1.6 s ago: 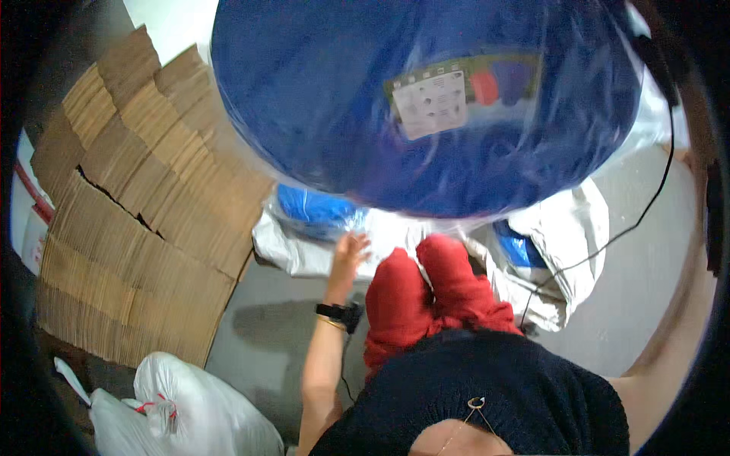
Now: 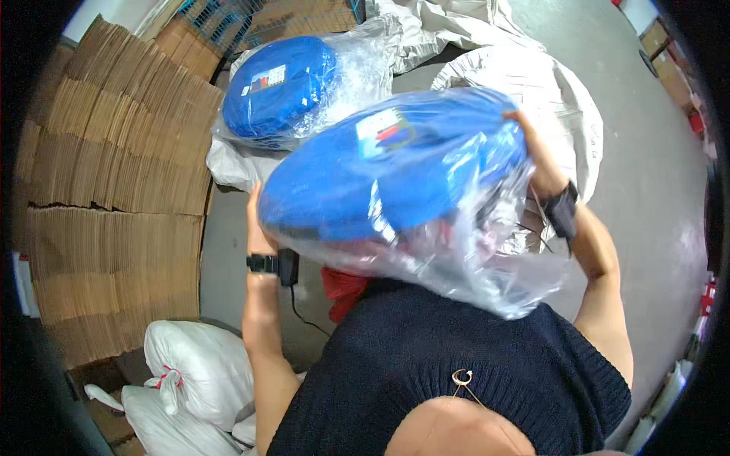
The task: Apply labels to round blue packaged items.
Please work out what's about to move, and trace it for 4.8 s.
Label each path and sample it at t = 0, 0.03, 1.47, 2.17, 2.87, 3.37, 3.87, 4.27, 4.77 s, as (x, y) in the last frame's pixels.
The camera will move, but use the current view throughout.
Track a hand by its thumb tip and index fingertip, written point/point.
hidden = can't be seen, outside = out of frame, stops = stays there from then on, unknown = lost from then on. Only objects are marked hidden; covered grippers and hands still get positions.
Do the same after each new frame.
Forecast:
round blue package in clear plastic: (390, 169) (390, 171) (386, 164) (338, 74) (378, 164) (378, 157) stops
sheet of white warning labels: (538, 116) (538, 116) (538, 116) (538, 116) (538, 116) (533, 116) (401, 56) (322, 97) (315, 122)
left hand: (263, 186)/(287, 180) (263, 193)/(287, 185) (270, 212)/(295, 214) (205, 218)/(205, 198) (264, 239)/(252, 232) (227, 190)/(219, 187) (334, 121)/(314, 71) (319, 111)/(321, 99) (328, 136)/(329, 128)
right hand: (515, 117)/(502, 119) (510, 128)/(497, 130) (480, 130)/(476, 132) (527, 115)/(503, 109) (498, 161)/(493, 150) (542, 127)/(547, 132) (432, 43)/(421, 27) (358, 93)/(338, 54) (354, 118)/(347, 109)

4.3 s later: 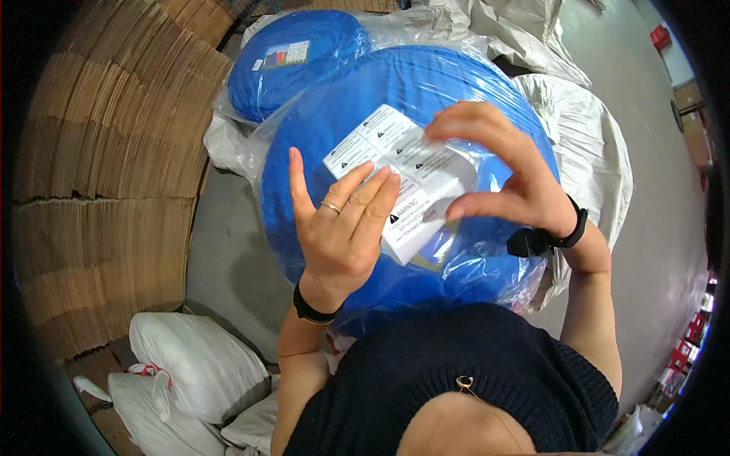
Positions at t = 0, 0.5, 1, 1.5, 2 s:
sheet of white warning labels: (399, 180) (378, 202) (384, 257) (383, 240) (587, 88)
small white warning sticker: hidden (416, 210) (379, 135) (368, 148) (368, 148)
left hand: (389, 198)/(396, 182) (391, 226)/(394, 217) (396, 293)/(402, 284) (399, 286)/(408, 268) (385, 226)/(377, 159)
right hand: (456, 205)/(448, 134) (434, 224)/(430, 211) (385, 127)/(395, 127) (417, 194)/(447, 218) (583, 106)/(579, 99)

